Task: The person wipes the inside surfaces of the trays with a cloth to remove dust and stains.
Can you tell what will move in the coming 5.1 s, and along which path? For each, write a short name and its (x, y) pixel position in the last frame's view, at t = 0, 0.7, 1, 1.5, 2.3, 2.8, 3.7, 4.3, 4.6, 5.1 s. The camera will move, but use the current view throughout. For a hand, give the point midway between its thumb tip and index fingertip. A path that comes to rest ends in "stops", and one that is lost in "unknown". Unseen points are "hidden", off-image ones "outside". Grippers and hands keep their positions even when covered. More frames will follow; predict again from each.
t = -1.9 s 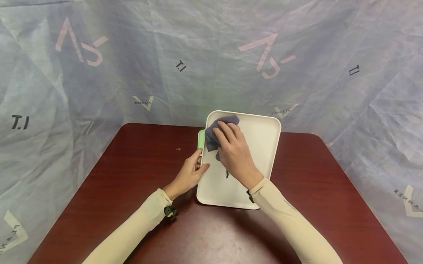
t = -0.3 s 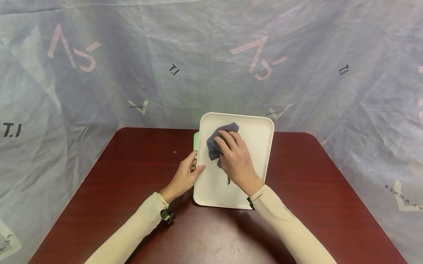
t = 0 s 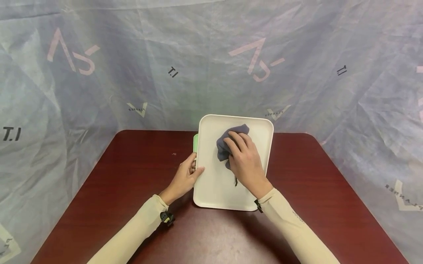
blue-gray cloth: (231, 142) (252, 144) (255, 145) (253, 150) (229, 148) (207, 146) (206, 151) (226, 151) (237, 151) (252, 149)
right hand: (229, 146) (250, 145) (254, 146) (251, 151) (226, 151) (206, 149) (206, 155) (223, 155) (235, 153) (250, 150)

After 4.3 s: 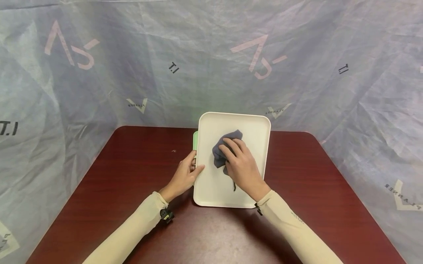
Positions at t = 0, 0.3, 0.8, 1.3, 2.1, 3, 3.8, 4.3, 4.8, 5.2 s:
blue-gray cloth: (227, 149) (238, 149) (252, 147) (253, 154) (228, 151) (205, 150) (223, 152) (249, 152) (252, 155) (248, 158)
right hand: (224, 152) (236, 151) (251, 148) (251, 154) (225, 154) (204, 155) (220, 156) (245, 154) (251, 157) (246, 161)

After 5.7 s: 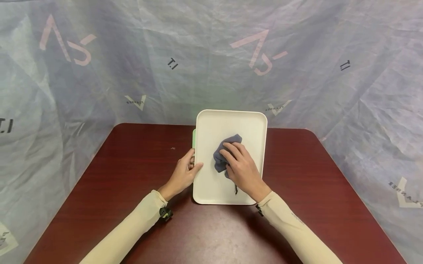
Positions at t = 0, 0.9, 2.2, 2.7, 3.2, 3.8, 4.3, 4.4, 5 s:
blue-gray cloth: (227, 153) (203, 151) (243, 155) (252, 156) (250, 160) (231, 160) (204, 158) (204, 158) (208, 162)
right hand: (224, 156) (202, 156) (240, 157) (250, 157) (247, 161) (228, 163) (201, 162) (201, 162) (206, 167)

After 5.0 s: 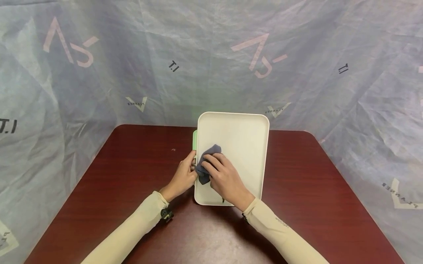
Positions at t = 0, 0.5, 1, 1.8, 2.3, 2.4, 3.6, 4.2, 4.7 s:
blue-gray cloth: (209, 164) (223, 165) (250, 162) (249, 170) (234, 169) (231, 169) (209, 167) (220, 169) (238, 169)
right hand: (207, 168) (222, 169) (248, 163) (248, 171) (230, 172) (228, 172) (208, 173) (218, 174) (236, 172)

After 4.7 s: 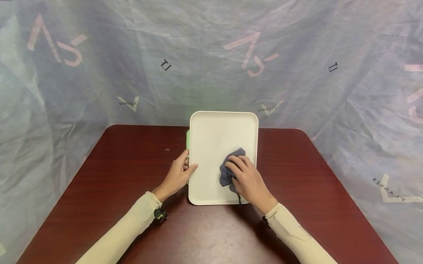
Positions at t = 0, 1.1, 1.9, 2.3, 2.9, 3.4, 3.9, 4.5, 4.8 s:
blue-gray cloth: (232, 167) (243, 173) (211, 167) (204, 168) (207, 173) (226, 173) (244, 174) (243, 178) (242, 178)
right hand: (230, 171) (240, 175) (208, 172) (201, 172) (205, 177) (223, 176) (243, 174) (243, 179) (241, 178)

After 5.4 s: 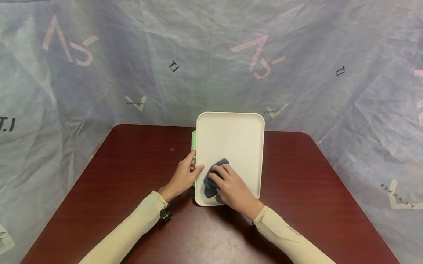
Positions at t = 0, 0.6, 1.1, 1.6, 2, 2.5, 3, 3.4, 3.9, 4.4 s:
blue-gray cloth: (215, 178) (205, 181) (204, 183) (212, 182) (232, 181) (248, 182) (249, 185) (247, 186) (227, 186) (204, 186)
right hand: (214, 182) (203, 184) (202, 186) (210, 186) (229, 183) (247, 182) (247, 185) (244, 184) (224, 185) (200, 186)

